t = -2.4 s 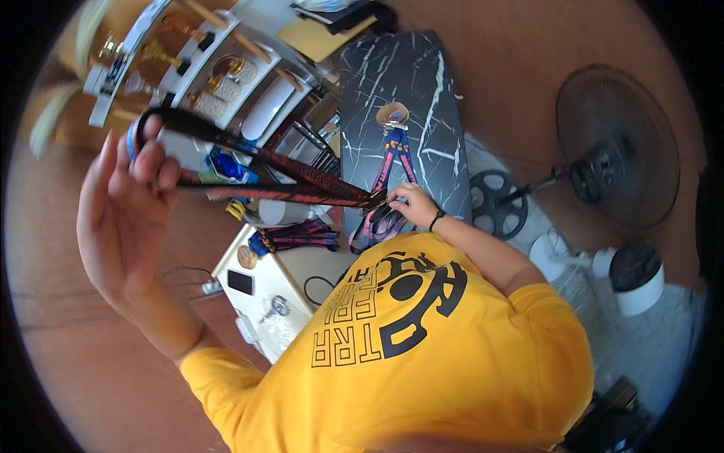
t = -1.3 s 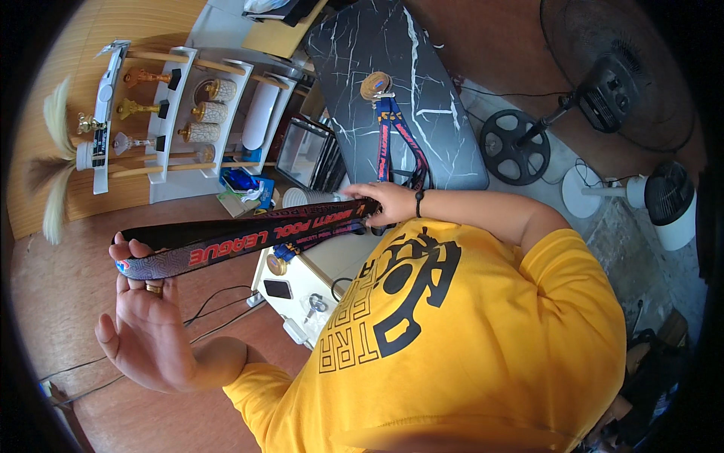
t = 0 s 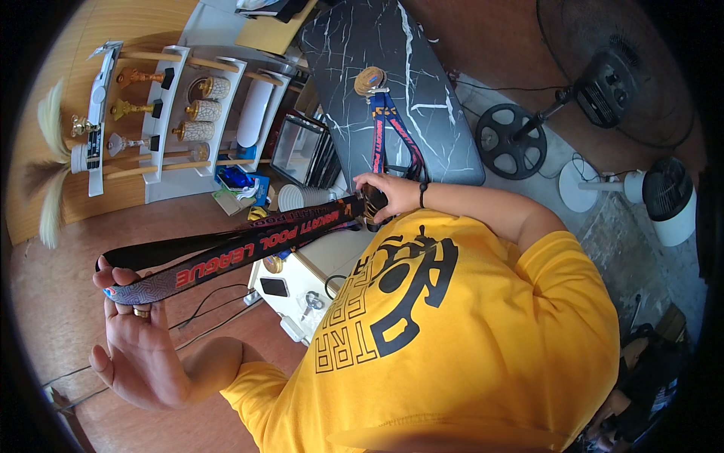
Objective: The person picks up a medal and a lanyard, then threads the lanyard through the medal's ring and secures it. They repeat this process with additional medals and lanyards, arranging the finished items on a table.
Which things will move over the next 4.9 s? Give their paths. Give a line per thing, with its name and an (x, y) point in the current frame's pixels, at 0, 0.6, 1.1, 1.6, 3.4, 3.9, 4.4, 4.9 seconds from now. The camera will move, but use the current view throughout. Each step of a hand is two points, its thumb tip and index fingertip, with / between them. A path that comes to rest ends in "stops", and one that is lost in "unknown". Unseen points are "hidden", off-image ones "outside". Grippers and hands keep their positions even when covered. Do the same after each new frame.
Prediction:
bunch of medals on printed lanyards: (258, 240) (260, 231) (259, 233) (260, 231) (257, 238) (294, 266) (325, 299) (326, 304)
left hand: (102, 351)/(102, 263) (96, 335)/(103, 257) unknown
right hand: (376, 221)/(358, 188) (376, 202)/(363, 183) (380, 193)/(371, 177) (382, 194)/(372, 177) (367, 221)/(349, 201) (394, 199)/(380, 162) (419, 216)/(398, 200) (412, 213)/(399, 196)

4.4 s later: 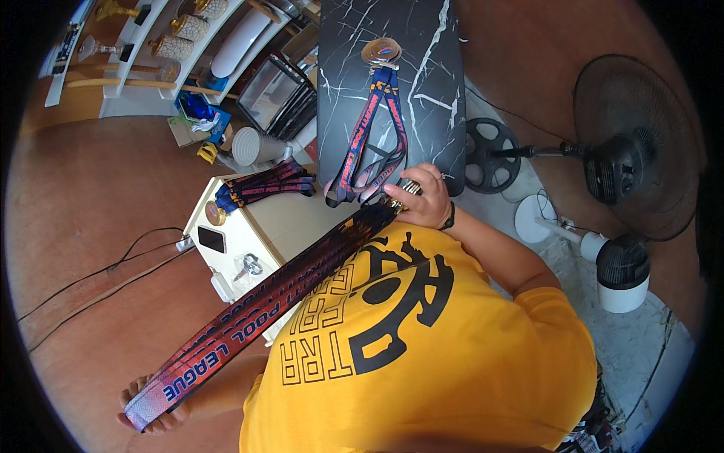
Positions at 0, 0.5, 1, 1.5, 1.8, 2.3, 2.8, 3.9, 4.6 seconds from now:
bunch of medals on printed lanyards: (283, 289) (284, 295) (264, 237) (285, 210) (276, 205) (259, 222) (253, 242) (204, 282) (164, 310)
medal with printed lanyard: hidden hidden hidden hidden hidden hidden (365, 118) (356, 127) (280, 38)
left hand: (125, 413)/(134, 409) (128, 413)/(132, 400) (104, 367)/(112, 321) (111, 369)/(161, 237) (96, 365)/(148, 213) (90, 386)/(99, 233) (123, 432)/(111, 305) (140, 406)/(142, 323) (131, 362)/(143, 274)
right hand: (393, 212)/(382, 194) (388, 208)/(386, 191) (382, 203)/(365, 171) (374, 206)/(357, 176) (365, 211)/(348, 175) (355, 198)/(343, 174) (360, 211)/(338, 168) (338, 185)/(335, 187) (235, 19)/(202, 30)

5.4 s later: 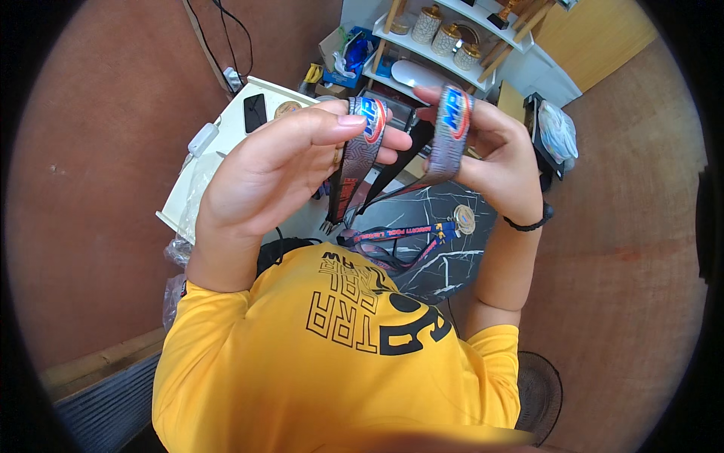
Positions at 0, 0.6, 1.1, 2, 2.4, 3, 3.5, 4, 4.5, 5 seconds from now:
bunch of medals on printed lanyards: (352, 170) (361, 174) (379, 196) (387, 221) (387, 216) (392, 219) (396, 216) (399, 218) (399, 209) (387, 199)
left hand: (351, 113)/(394, 122) (353, 120)/(397, 136) (379, 150)/(420, 176) (401, 192)/(420, 221) (393, 193)/(415, 224) (397, 198)/(412, 230) (407, 221)/(404, 240) (413, 238)/(411, 237) (413, 229)/(412, 231) (382, 161)/(399, 193)
right hand: (430, 163)/(426, 100) (376, 176)/(370, 131) (439, 188)/(413, 134) (439, 208)/(423, 173) (420, 215)/(402, 168) (431, 207)/(432, 192) (424, 224)/(418, 194) (425, 226)/(418, 193) (425, 234)/(408, 175) (403, 202)/(396, 145)

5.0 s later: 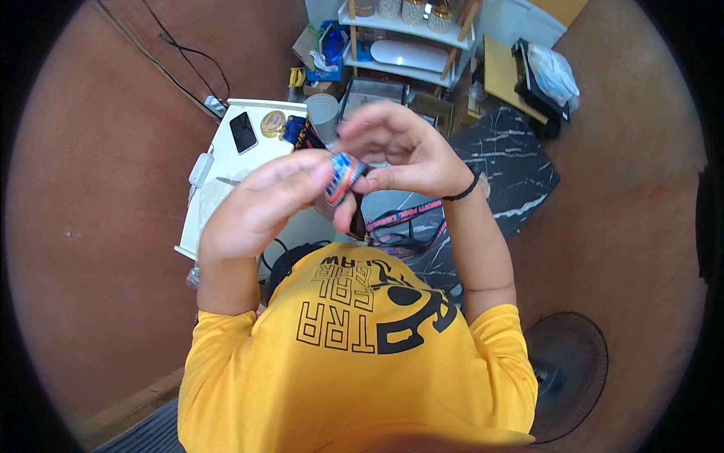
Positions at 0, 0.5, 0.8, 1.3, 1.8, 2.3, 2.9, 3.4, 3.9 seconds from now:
bunch of medals on printed lanyards: (345, 189) (335, 180) (328, 177) (322, 183) (309, 183) (296, 178) (302, 166) stops
medal with printed lanyard: hidden hidden (422, 208) (422, 208) (422, 208) (426, 207) (460, 131) (393, 137) (302, 151)
left hand: (315, 155)/(358, 180) (209, 144)/(308, 136) (187, 131)/(282, 114) (164, 143)/(241, 118) (168, 151)/(244, 127) (185, 152)/(253, 129) (212, 133)/(284, 115) (241, 135)/(308, 115) (248, 129)/(317, 117)
right hand: (368, 187)/(345, 131) (362, 200)/(350, 179) (347, 234)/(341, 202) (424, 242)/(421, 239) (358, 235)/(357, 234) (353, 219)/(353, 220) (508, 99)/(490, 61) (426, 124)/(425, 35) (313, 173)/(293, 79)

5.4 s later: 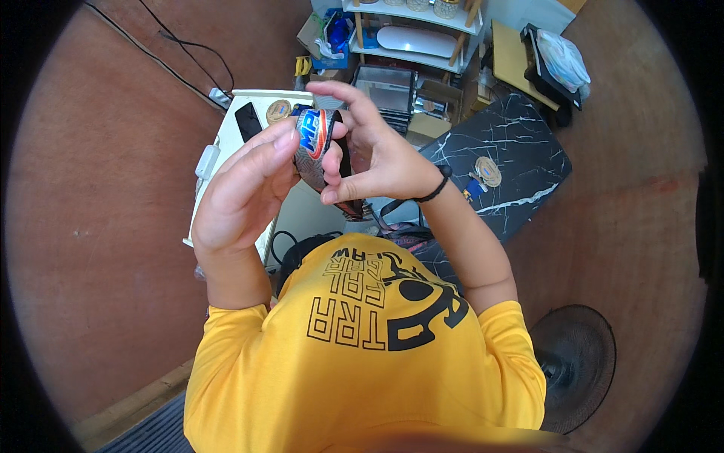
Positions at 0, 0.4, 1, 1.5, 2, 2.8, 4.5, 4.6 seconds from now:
bunch of medals on printed lanyards: (320, 168) (319, 179) (308, 172) (297, 162) (293, 164) (281, 161) (275, 160) (275, 160)
left hand: (269, 126)/(335, 126) (246, 127)/(322, 121) (194, 132)/(290, 102) (174, 123)/(287, 76) (187, 141)/(280, 80) (142, 142)/(221, 97) (150, 132)/(214, 100) (150, 133)/(215, 99)
right hand: (329, 207)/(312, 93) (342, 200)/(322, 171) (351, 221)/(352, 176) (338, 224)/(348, 186) (339, 221)/(348, 185) (384, 206)/(384, 205) (397, 256)/(396, 247) (398, 256)/(398, 247)

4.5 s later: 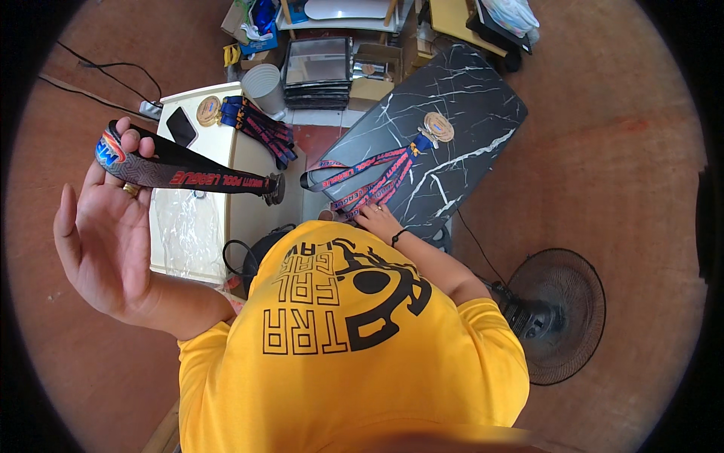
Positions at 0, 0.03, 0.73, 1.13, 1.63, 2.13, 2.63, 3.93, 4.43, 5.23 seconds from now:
bunch of medals on printed lanyards: (195, 172) (195, 173) (192, 174) (188, 175) (187, 179) (185, 182) (184, 192) (179, 184) (188, 186) (223, 160)
medal with printed lanyard: hidden hidden (403, 181) (460, 115) (497, 106) (448, 43) (184, 142) hidden hidden hidden
left hand: (65, 192)/(120, 127) (65, 192)/(120, 127) (66, 188)/(122, 120) (66, 188)/(121, 118) (64, 184)/(128, 110) (69, 180)/(139, 101) (97, 153)/(153, 99) (89, 153)/(152, 98) (78, 169)/(147, 103) (54, 196)/(130, 107)
right hand: (360, 227)/(356, 218) (360, 226)/(358, 218) (392, 205)/(396, 207) (483, 89)/(478, 83) (524, 35)/(538, 63) (560, 22)/outside (193, 148)/(132, 18) (246, 132)/(209, 66) (305, 178)/(288, 158) (327, 157)/(323, 156)

